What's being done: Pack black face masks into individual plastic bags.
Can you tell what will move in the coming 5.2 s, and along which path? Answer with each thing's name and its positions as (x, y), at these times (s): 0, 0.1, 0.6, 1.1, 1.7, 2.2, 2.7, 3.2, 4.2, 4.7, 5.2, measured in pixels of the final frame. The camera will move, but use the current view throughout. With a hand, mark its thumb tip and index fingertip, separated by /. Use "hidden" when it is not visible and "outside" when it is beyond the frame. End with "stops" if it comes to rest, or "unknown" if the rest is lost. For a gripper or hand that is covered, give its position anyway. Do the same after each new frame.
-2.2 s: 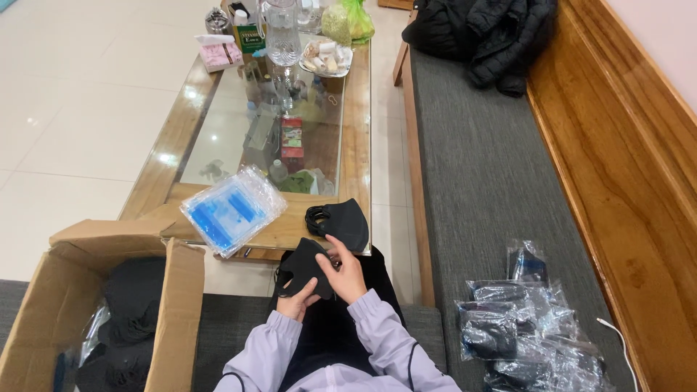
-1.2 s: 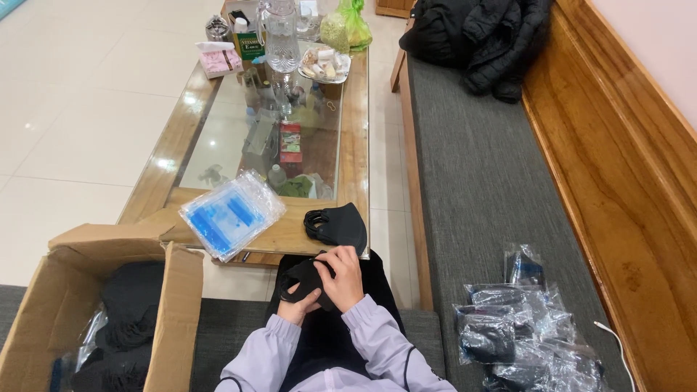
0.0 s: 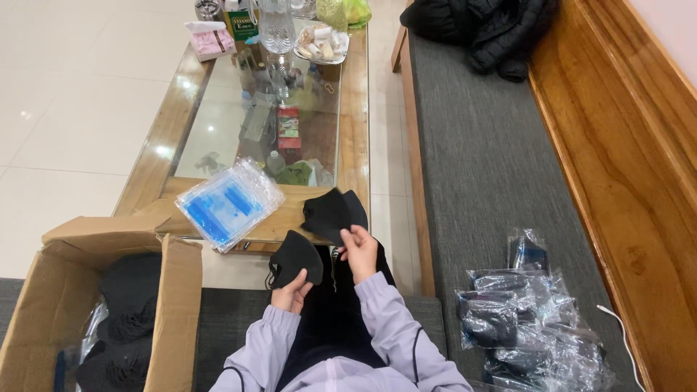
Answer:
small bunch of black face masks: (296, 260) (296, 260) (297, 259) (298, 261) (301, 261) (304, 257) (310, 264) (305, 262) (301, 258) stops
black face mask: (328, 215) (336, 213) (342, 212) (342, 213) (342, 213) (342, 213) (342, 213) (342, 213) (342, 213) hidden hidden
left hand: (308, 269)/(303, 269) (309, 269)/(304, 269) (307, 272)/(304, 268) (308, 274)/(303, 265) (311, 274)/(303, 261) (315, 270)/(307, 257) (320, 274)/(317, 264) (316, 272)/(313, 262) (313, 272)/(307, 259) stops
right hand: (343, 232)/(345, 228) (350, 228)/(351, 224) (357, 225)/(362, 218) (337, 233)/(339, 212) (336, 232)/(338, 212) (318, 254)/(322, 227) (322, 250)/(321, 229) (315, 255)/(318, 251) (321, 263)/(313, 258) (350, 225)/(352, 220) (357, 218)/(363, 210)

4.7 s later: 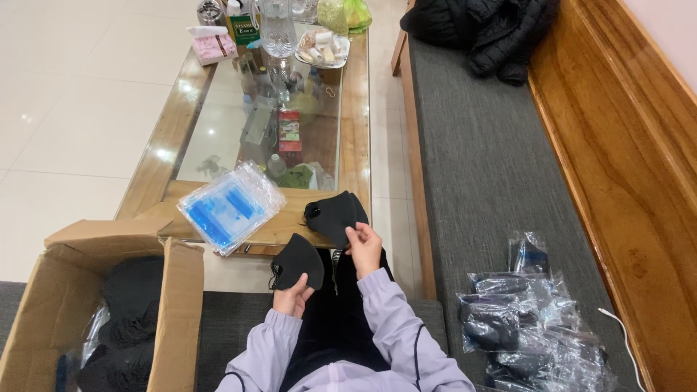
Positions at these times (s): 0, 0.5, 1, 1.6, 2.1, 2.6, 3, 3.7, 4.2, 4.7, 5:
black face mask: hidden hidden hidden hidden hidden hidden hidden hidden (325, 226) (337, 217) (334, 217)
left hand: (307, 275)/(302, 269) (307, 275)/(300, 265) (308, 273)/(300, 259) (309, 274)/(302, 265) (316, 279)/(309, 263) (320, 282)/(316, 270) (319, 281)/(314, 267) (310, 275)/(310, 274) (307, 279)/(302, 277) stops
right hand: (348, 229)/(350, 225) (356, 223)/(362, 215) (340, 230)/(344, 209) (338, 233)/(342, 212) (321, 259)/(323, 234) (320, 253)/(317, 235) (314, 256)/(310, 253) (316, 268)/(314, 261) (339, 235)/(341, 234) (354, 226)/(362, 217) (343, 230)/(351, 206)

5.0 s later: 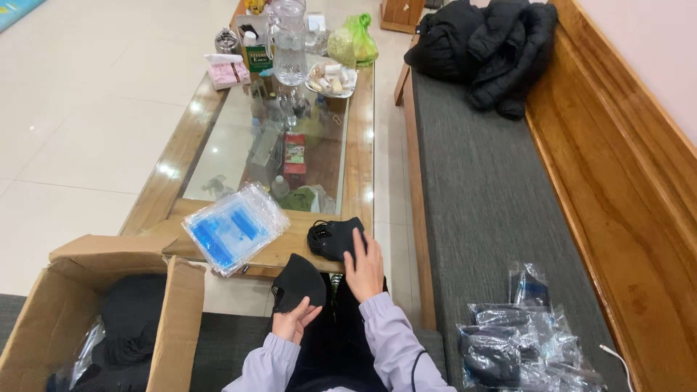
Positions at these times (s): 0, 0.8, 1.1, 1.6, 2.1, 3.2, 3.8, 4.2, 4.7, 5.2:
black face mask: hidden hidden hidden hidden hidden (327, 248) (343, 238) (344, 238) (341, 234) (341, 234)
left hand: (309, 298)/(304, 300) (314, 296)/(310, 299) (315, 296)/(314, 294) (320, 300)/(319, 293) (316, 298)/(317, 294) (315, 304)/(311, 308) (315, 302)/(308, 308) (314, 300)/(313, 301) stops
right hand: (348, 252)/(356, 229) (343, 255)/(347, 235) (325, 272)/(325, 254) (321, 274)/(319, 252) (314, 280)/(316, 274) (341, 261)/(344, 260) (352, 248)/(361, 240) (357, 248)/(365, 239) (341, 253)/(344, 232) (340, 253)/(343, 231)

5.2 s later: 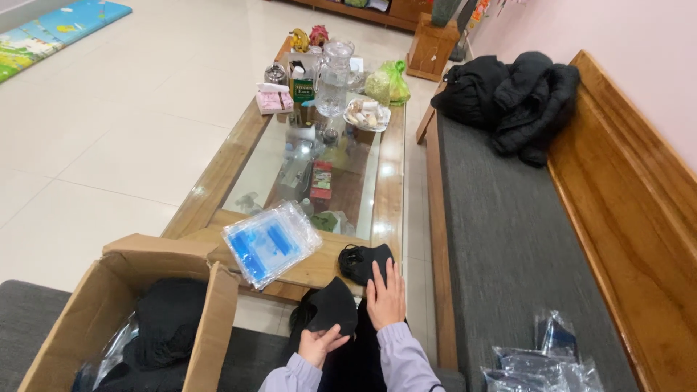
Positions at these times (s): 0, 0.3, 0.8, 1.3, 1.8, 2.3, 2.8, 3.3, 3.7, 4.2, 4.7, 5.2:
small bunch of black face masks: (331, 307) (331, 307) (338, 306) (338, 308) (342, 309) (339, 308) (334, 301) (358, 261) (373, 268) hidden hidden hidden
left hand: (339, 325)/(339, 326) (334, 319)/(336, 335) (343, 323)/(339, 328) (343, 325)/(340, 329) (345, 324)/(336, 338) (340, 322)/(336, 337) (334, 316)/(332, 330) (339, 321)/(344, 317) (340, 323)/(345, 320) (341, 323)/(347, 320) (343, 316)/(347, 313) (361, 277)/(367, 248)
right hand: (370, 282)/(374, 261) (370, 283)/(375, 263) (370, 283)/(374, 262) (371, 283)/(375, 262) (372, 283)/(375, 263) (373, 285)/(375, 264) (350, 314)/(350, 304) (371, 275)/(377, 269) (387, 278)/(394, 268) (386, 279)/(405, 264) (378, 278)/(393, 272) (372, 282)/(383, 265)

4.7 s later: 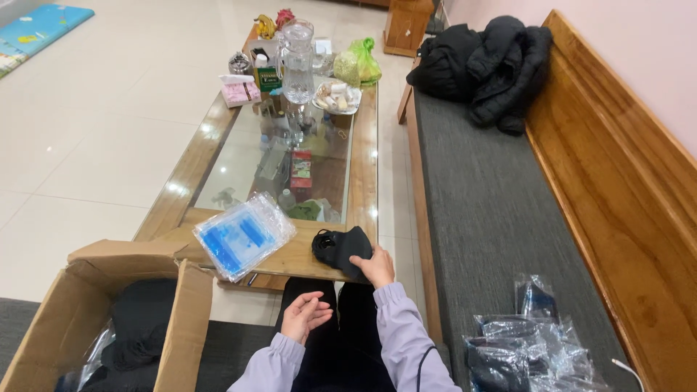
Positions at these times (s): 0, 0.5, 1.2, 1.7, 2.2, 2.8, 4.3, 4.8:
stack of black face masks: (343, 250) (342, 252) (344, 251) (344, 252) (343, 251) (344, 257) (318, 293) (315, 302)
left hand: (317, 297)/(322, 294) (331, 258)/(334, 229) (327, 265)/(347, 236) (327, 267)/(349, 239) (333, 267)/(349, 236) (330, 273)/(348, 239) (319, 282)/(313, 271) (268, 256)/(259, 231)
right hand: (350, 258)/(367, 251) (340, 262)/(351, 244) (354, 266)/(355, 245) (354, 266)/(355, 247) (355, 266)/(357, 246) (352, 266)/(352, 250) (329, 295)/(327, 284) (328, 305)/(326, 299)

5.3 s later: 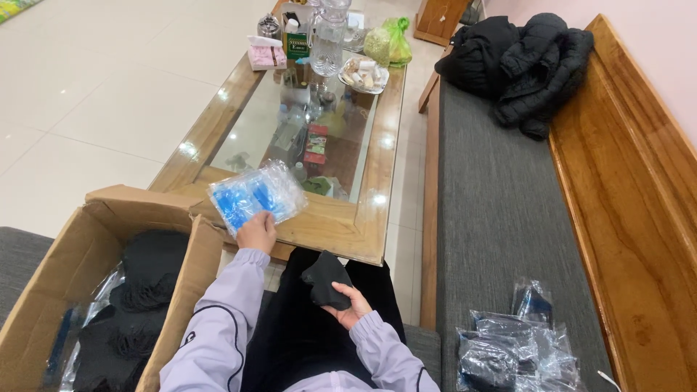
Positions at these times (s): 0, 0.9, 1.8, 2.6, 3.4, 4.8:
stack of black face masks: (328, 280) (326, 281) (361, 257) (352, 238) (356, 248) (334, 255)
clear plastic bag with blue label: (257, 197) (257, 197) (303, 227) (306, 221) (329, 218) (332, 251)
left hand: (269, 216)/(271, 217) (270, 216)/(248, 193) (315, 257)/(324, 254) (322, 237)/(319, 237) (342, 256)/(343, 256) (320, 264)/(324, 261)
right hand: (333, 285)/(331, 277) (332, 286)/(330, 279) (364, 262)/(372, 256) (349, 242)/(360, 233) (349, 246)/(355, 243) (353, 263)/(354, 251)

